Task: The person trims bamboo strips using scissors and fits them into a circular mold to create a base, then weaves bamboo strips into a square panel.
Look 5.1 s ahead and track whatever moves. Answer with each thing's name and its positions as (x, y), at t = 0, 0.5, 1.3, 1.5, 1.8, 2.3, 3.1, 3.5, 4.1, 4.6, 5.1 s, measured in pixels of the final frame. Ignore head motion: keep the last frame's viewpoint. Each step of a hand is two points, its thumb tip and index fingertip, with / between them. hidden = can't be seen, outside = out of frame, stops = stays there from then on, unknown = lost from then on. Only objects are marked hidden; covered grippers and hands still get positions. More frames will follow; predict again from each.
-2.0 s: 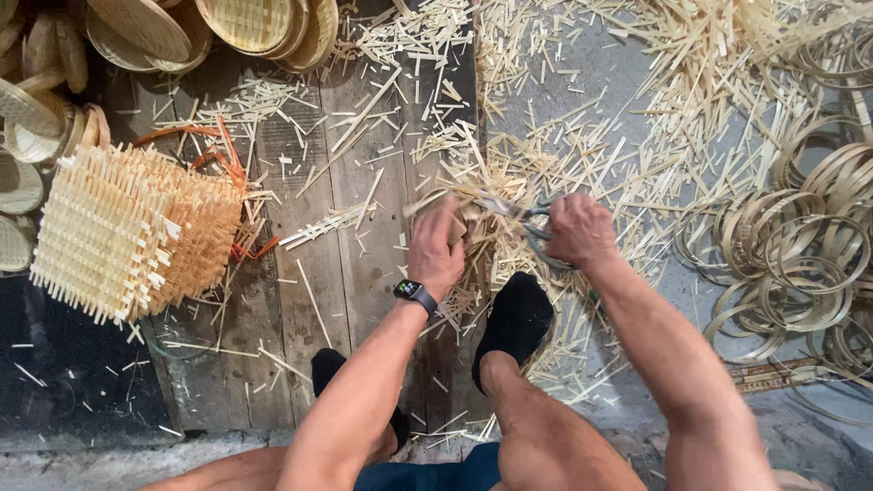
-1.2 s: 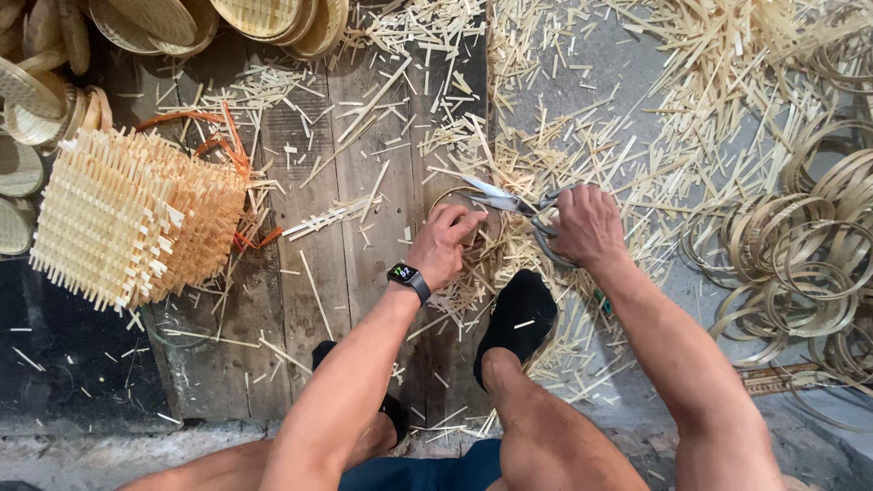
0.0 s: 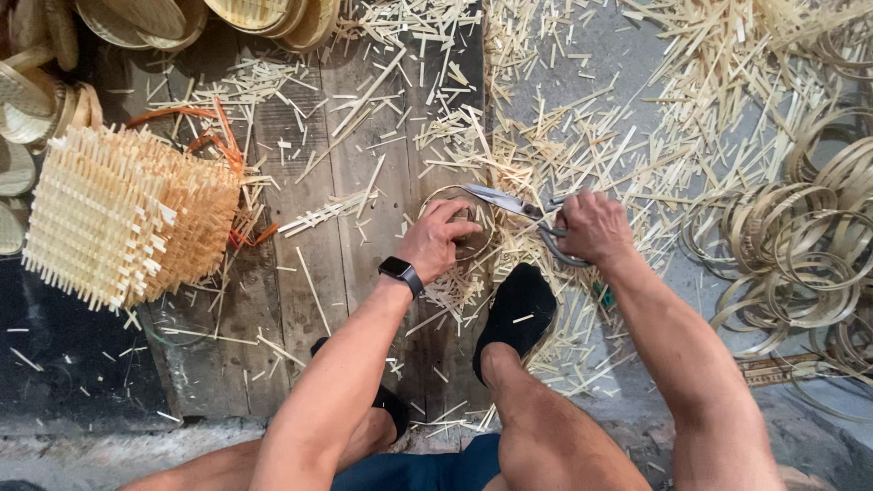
large metal scissors: (540, 215) (585, 180) (580, 185) (580, 185) (580, 185) (580, 185) (580, 185) (580, 185) (580, 185) (580, 185) (586, 192)
round wooden mold with block handle: (461, 226) (461, 230) (461, 230) (455, 246) (452, 241) (472, 246) (493, 251) (463, 247) (416, 236) (425, 234) (432, 233)
round woven bamboo tray: (457, 218) (462, 223) (458, 231) (455, 246) (452, 240) (470, 221) (389, 189) outside outside outside (269, 15)
left hand: (444, 241)/(478, 229) (447, 204)/(425, 178) (423, 208)/(420, 209) (431, 252)/(437, 249) (429, 245)/(437, 243) (466, 225)/(465, 205) (364, 148)/(372, 144) (413, 185)/(426, 209) (177, 215)/(76, 186) (177, 159)/(154, 149) (265, 47)/(249, 49)
right hand: (566, 218)/(579, 216) (560, 216)/(577, 187) (495, 242)/(492, 243) (488, 250)/(490, 254) (483, 244)/(490, 247) (474, 242)/(480, 242) (521, 243)/(502, 248) (498, 242)/(479, 241) (460, 231)/(453, 240) (480, 240)/(471, 249) (589, 236)/(617, 204)

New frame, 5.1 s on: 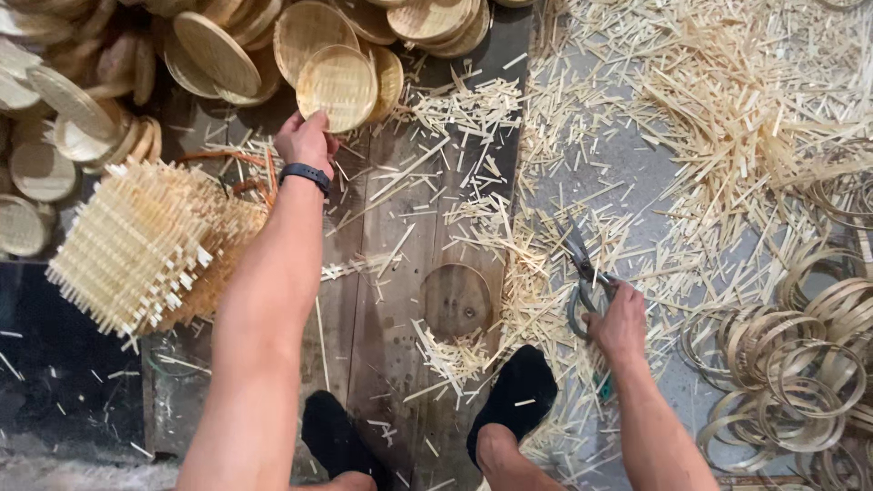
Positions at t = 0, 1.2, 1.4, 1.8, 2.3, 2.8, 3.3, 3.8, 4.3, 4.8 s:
large metal scissors: (588, 276) (541, 305) (570, 297) (587, 321) (587, 276) (594, 288) stops
round woven bamboo tray: (337, 87) (503, 254) (496, 253) (383, 120) (304, 73) stops
woven bamboo panel: (127, 245) (127, 245) (127, 245) (127, 245) (125, 214) (112, 225) (440, 269) (458, 287) (454, 286) (473, 286)
left hand: (325, 111)/(307, 109) (495, 276)/(488, 268) (489, 271)/(476, 256) (374, 132)/(370, 136) (133, 232)/(56, 230) (90, 279)/(79, 283) (384, 269)/(382, 270) (422, 288)/(417, 275) (421, 287)/(414, 272) (412, 283)/(400, 258)
right hand: (588, 316)/(615, 290) (531, 312)/(557, 326) (549, 310)/(569, 327) (566, 328)/(581, 344) (575, 311)/(601, 304) (545, 298)/(557, 290) (537, 288)/(520, 279) (498, 292)/(506, 282) (497, 289)/(507, 277) (562, 287)/(577, 278)

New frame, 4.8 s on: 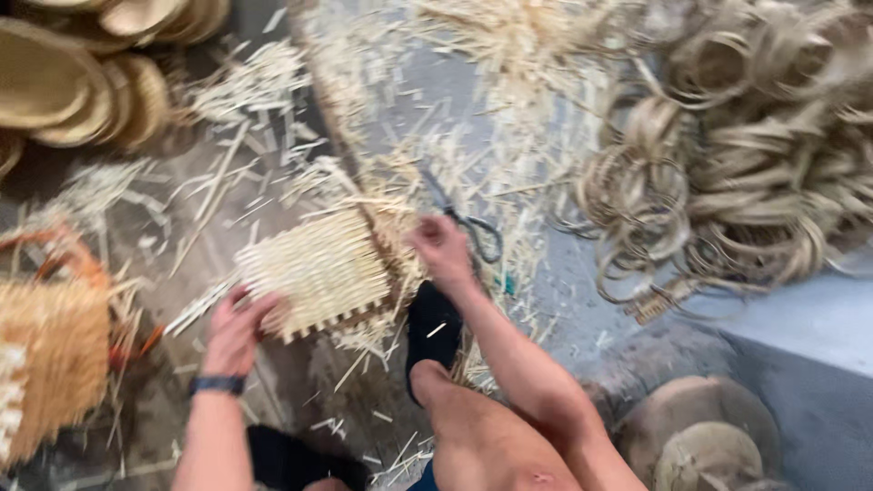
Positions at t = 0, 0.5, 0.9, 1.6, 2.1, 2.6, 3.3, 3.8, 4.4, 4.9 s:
thin bamboo ring: hidden (613, 203) (588, 229) (374, 342) (352, 372) (353, 400) (308, 334) (292, 288) (331, 276) (329, 270)
left hand: (271, 300)/(253, 283) (208, 316)/(199, 309) (167, 309)/(147, 305) (295, 305)/(315, 289) (287, 327)/(311, 351) (245, 290)/(298, 357) (229, 294)/(249, 310) (227, 275)/(246, 280) (293, 286)/(286, 280) (292, 278)/(285, 273)
right hand: (410, 234)/(421, 220) (604, 230)/(597, 222) (574, 256)/(567, 263) (401, 273)/(400, 309) (360, 303)/(392, 324) (319, 372)/(312, 369) (327, 253)/(339, 287) (333, 286)/(342, 284) (358, 262)/(365, 253) (358, 254)/(363, 242)

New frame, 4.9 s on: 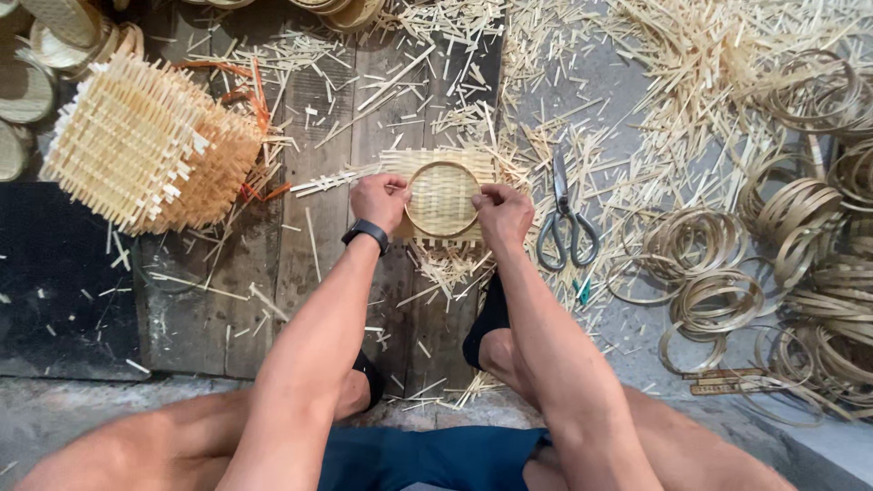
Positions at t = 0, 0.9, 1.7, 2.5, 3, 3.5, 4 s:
large metal scissors: (563, 213) (563, 213) (563, 213) (563, 213) (563, 213) (563, 213) (544, 221)
thin bamboo ring: (443, 199) (441, 204) (451, 207) (442, 204) (431, 208) (453, 199) (424, 219)
left hand: (409, 191)/(404, 183) (407, 197)/(404, 191) (454, 169)/(454, 165) (443, 161)/(435, 156) (405, 182)/(400, 184) (454, 182)/(450, 161) (414, 244)/(423, 224)
right hand: (477, 197)/(486, 189) (473, 208)/(483, 199) (439, 236)/(433, 248) (472, 174)/(477, 184) (411, 165)/(432, 174) (601, 164)/(609, 162) (541, 266)/(565, 246)

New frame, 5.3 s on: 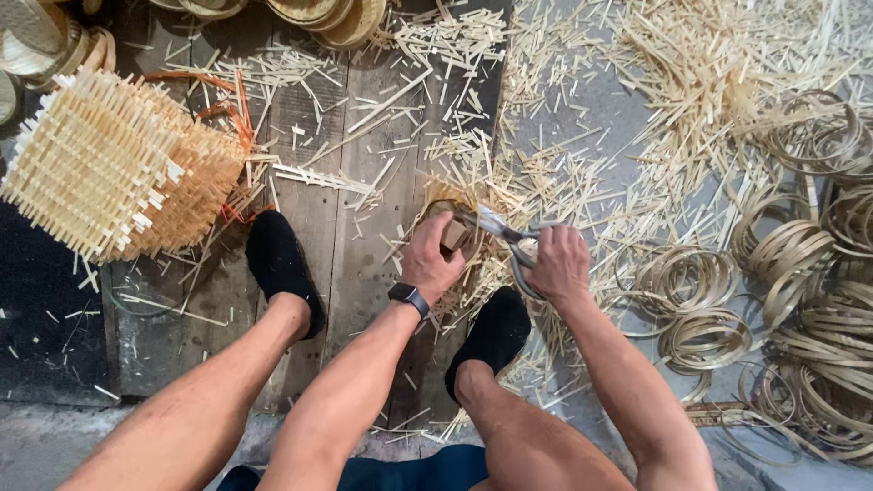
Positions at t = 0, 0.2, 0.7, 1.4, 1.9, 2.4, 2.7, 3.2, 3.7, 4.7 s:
large metal scissors: (517, 239) (526, 243) (521, 241) (508, 237) (510, 241) (517, 244) (518, 236) (508, 247) (516, 245) (575, 221)
round wooden mold with block handle: (452, 230) (449, 233) (450, 239) (455, 244) (450, 247) (448, 245) (450, 247) (454, 250) (451, 252) (452, 259)
woven bamboo panel: (453, 213) (451, 217) (453, 225) (454, 234) (448, 236) (446, 235) (448, 240) (453, 243) (451, 244) (452, 256)
thin bamboo ring: (450, 232) (448, 233) (450, 239) (453, 244) (447, 247) (445, 245) (446, 248) (452, 250) (449, 252) (451, 258)
left hand: (457, 246)/(446, 212) (455, 251)/(446, 214) (459, 261)/(456, 222) (455, 261)/(467, 230) (444, 262)/(460, 232) (447, 258)/(451, 221) (453, 264)/(456, 231) (452, 266)/(467, 239) (441, 264)/(466, 255) (434, 240)/(427, 224)
right hand: (520, 255)/(551, 243) (537, 252)/(559, 252) (544, 252)/(554, 245) (519, 251)/(549, 237) (536, 249)/(544, 236) (538, 256)/(554, 252) (522, 259)/(556, 244) (535, 259)/(548, 248) (531, 255)/(549, 250) (508, 256)/(521, 244)

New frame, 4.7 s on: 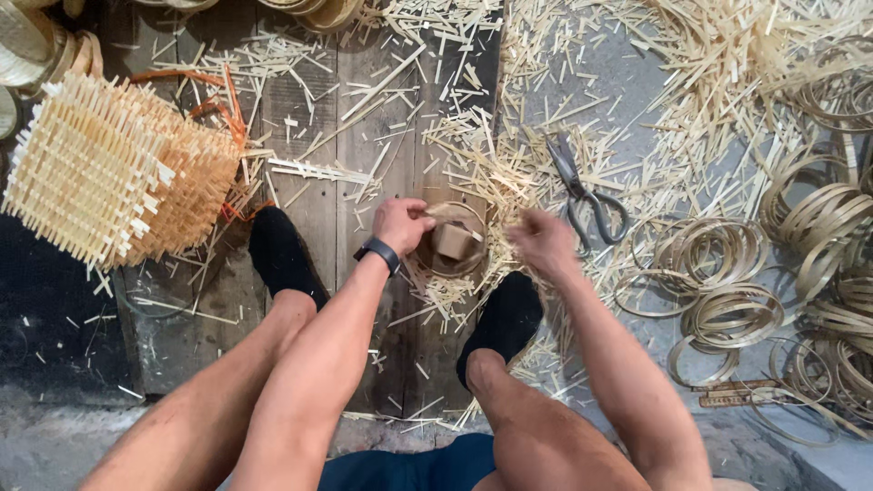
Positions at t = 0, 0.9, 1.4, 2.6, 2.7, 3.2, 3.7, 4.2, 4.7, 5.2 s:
round wooden mold with block handle: (453, 240) (458, 239) (449, 239) (487, 258) (485, 257) (448, 211) (442, 201) (445, 200) (440, 200) hidden
woven bamboo panel: (452, 237) (458, 241) (449, 240) outside outside outside outside outside outside hidden
woven bamboo panel: (86, 169) (86, 169) (86, 169) (86, 169) (86, 169) (86, 169) (86, 169) (93, 148) (111, 174) (416, 182)
left hand: (433, 222)/(426, 205) (426, 226)/(432, 227) (428, 252)/(427, 256) outside outside (426, 215)/(421, 208) (156, 213)/(95, 190) (85, 206)/(65, 216) (53, 190)/(38, 194) (358, 188)/(341, 166)
right hand: (510, 234)/(524, 220) (488, 253)/(485, 255) (481, 250)/(487, 254) (508, 250)/(490, 256) (505, 249)/(487, 256) (486, 214)/(470, 219) (482, 229)/(473, 235) (488, 231)/(478, 234) (482, 231)/(474, 234) (493, 215)/(476, 211)

